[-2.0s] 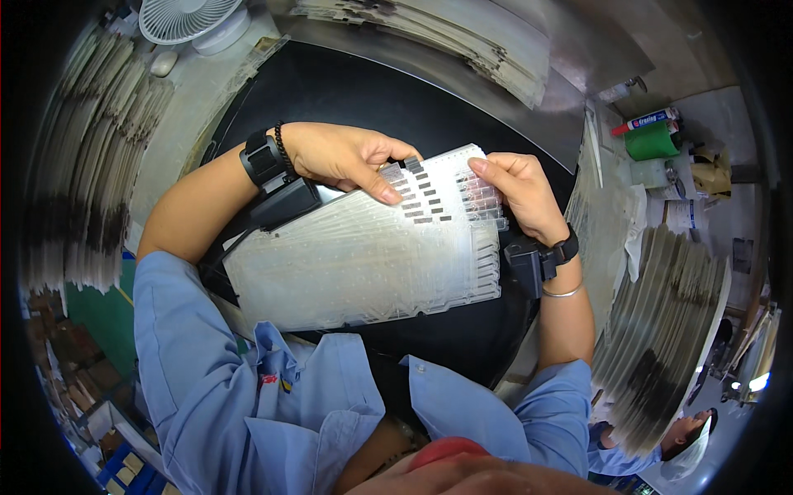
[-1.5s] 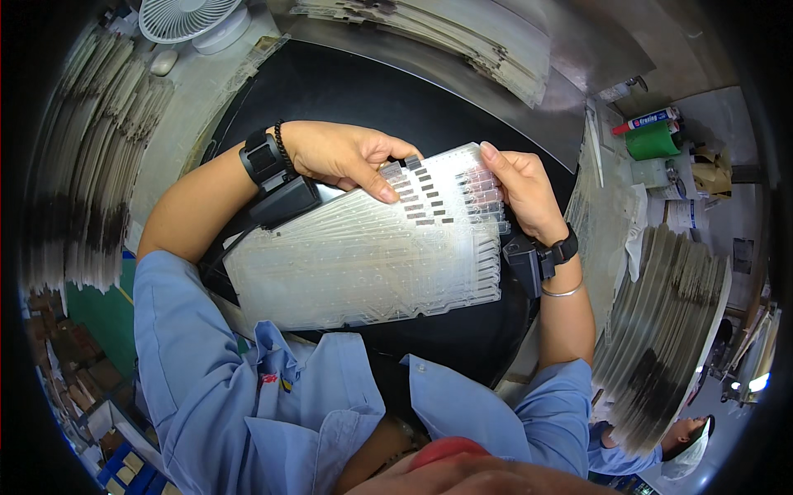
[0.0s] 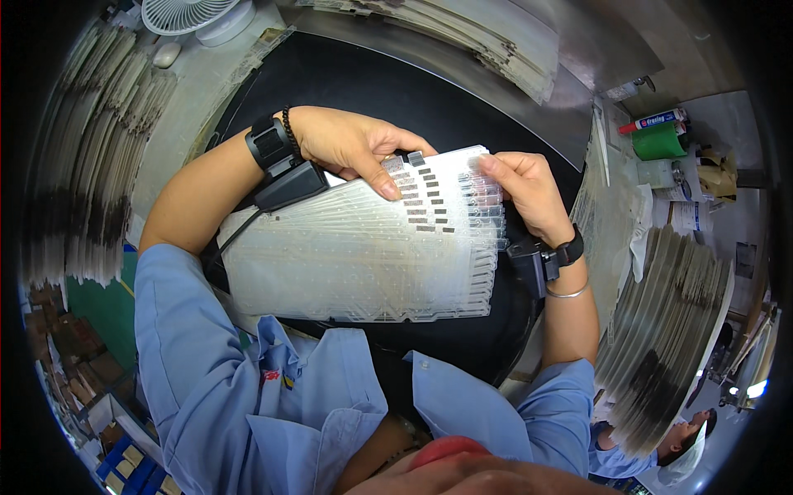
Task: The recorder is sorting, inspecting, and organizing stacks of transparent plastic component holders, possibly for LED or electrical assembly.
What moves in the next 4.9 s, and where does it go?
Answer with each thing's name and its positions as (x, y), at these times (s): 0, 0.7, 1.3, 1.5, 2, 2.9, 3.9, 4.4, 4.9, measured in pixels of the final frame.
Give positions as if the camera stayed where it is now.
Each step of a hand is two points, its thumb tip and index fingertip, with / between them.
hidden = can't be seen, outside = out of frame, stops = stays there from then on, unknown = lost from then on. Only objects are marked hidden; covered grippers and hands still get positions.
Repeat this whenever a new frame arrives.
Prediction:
left hand: (398, 200)/(433, 174) (399, 198)/(434, 175) (404, 198)/(443, 169) (402, 190)/(437, 167) (402, 194)/(433, 171) (405, 182)/(432, 167) (401, 179)/(429, 166) (404, 185)/(435, 162) (407, 181)/(442, 155)
right hand: (478, 163)/(470, 178) (478, 165)/(468, 171) (475, 158)/(467, 176) (476, 157)/(467, 175) (480, 149)/(463, 169) (471, 159)/(467, 178) (473, 156)/(468, 176) (492, 229)/(512, 207) (448, 198)/(477, 171)

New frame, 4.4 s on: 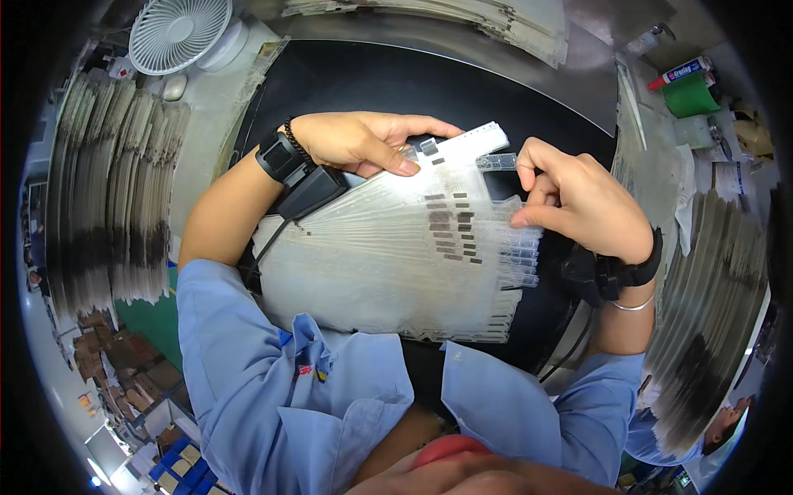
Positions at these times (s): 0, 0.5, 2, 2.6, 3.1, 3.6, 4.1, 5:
fanned stack of translucent plastic circuit sheets: (390, 247) (389, 244) (413, 235) (416, 227) (413, 229) (413, 227) (419, 230) (414, 242)
left hand: (422, 175)/(456, 145) (424, 171)/(462, 137) (435, 153)/(475, 133) (436, 146)/(474, 128) (435, 147)/(473, 127) (437, 146)/(473, 125) (430, 165)/(475, 132) (418, 172)/(459, 127)
right hand: (520, 212)/(539, 185) (470, 182)/(496, 151) unknown

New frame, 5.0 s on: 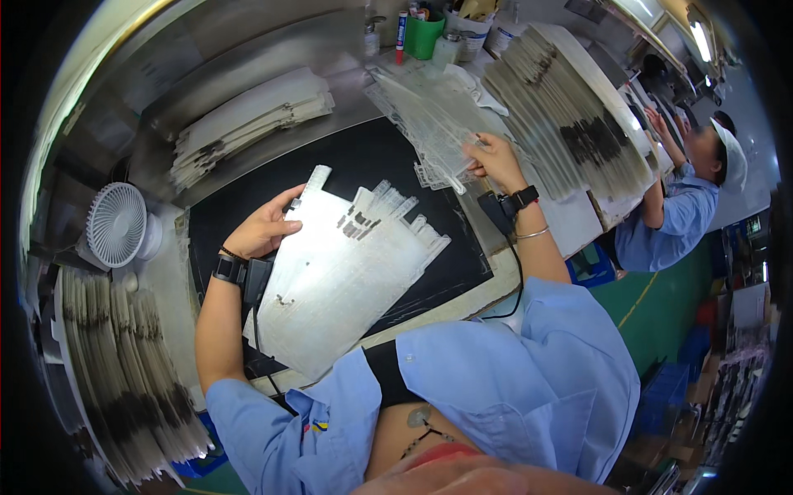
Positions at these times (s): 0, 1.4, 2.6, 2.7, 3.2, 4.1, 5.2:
left hand: (302, 225)/(310, 190) (306, 229)/(317, 198) (309, 234)/(319, 203) stops
right hand: (464, 149)/(469, 139) (452, 141)/(453, 128) (328, 176)/(337, 192) stops

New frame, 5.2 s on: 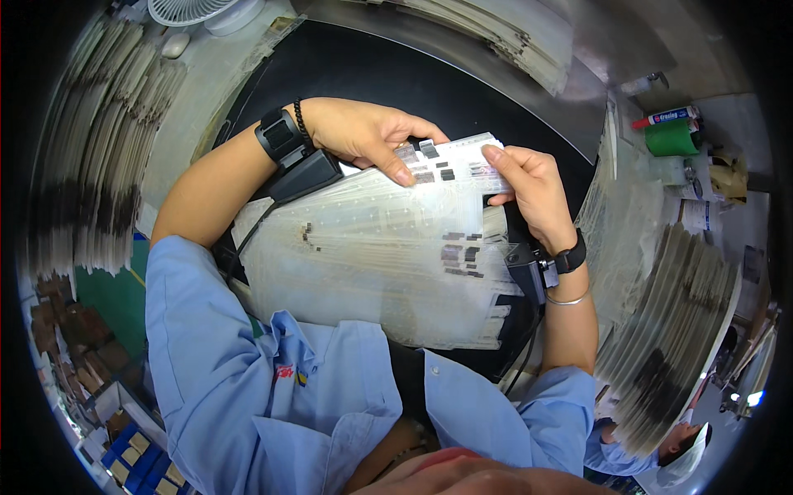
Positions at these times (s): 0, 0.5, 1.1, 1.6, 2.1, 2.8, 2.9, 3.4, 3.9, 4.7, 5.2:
fanned stack of translucent plastic circuit sheets: (380, 250) (381, 250) (380, 251) (380, 250) (381, 250) (376, 249) (376, 249) (375, 249) (384, 246) (368, 220) (374, 247)
clear plastic circuit sheet: hidden hidden hidden hidden hidden hidden hidden (435, 227) (670, 246) hidden hidden
right hand: (490, 153)/(476, 164) (492, 151)/(477, 167) (491, 152)/(480, 170) (489, 159)/(478, 174) (488, 171)/(491, 167) (484, 182)/(514, 159) (479, 184)/(508, 153) (481, 238)/(496, 209) (645, 319)/(647, 308) unknown

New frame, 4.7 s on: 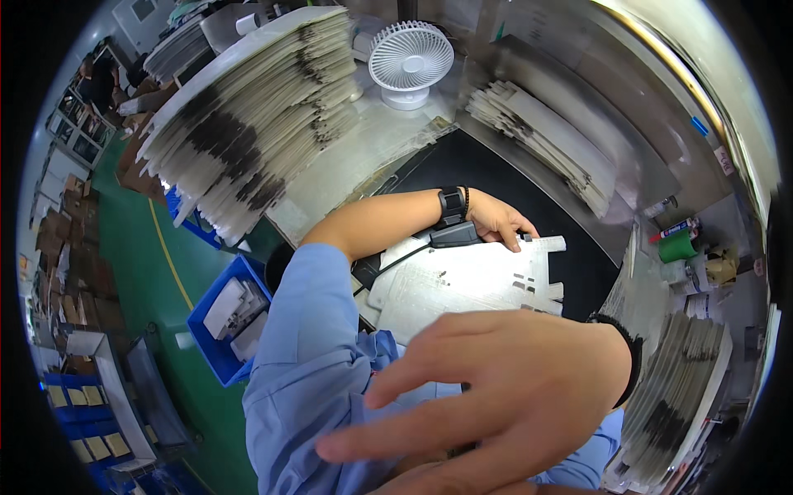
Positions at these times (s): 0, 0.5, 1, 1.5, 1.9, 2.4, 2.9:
fanned stack of translucent plastic circuit sheets: (461, 282) (471, 297) (469, 301) stops
right hand: (420, 471)/outside (568, 241)/(564, 263) (557, 244)/(549, 261) (558, 238)/(547, 257) (555, 241)/(546, 256) (549, 255)/(542, 261) (553, 246)/(546, 262)

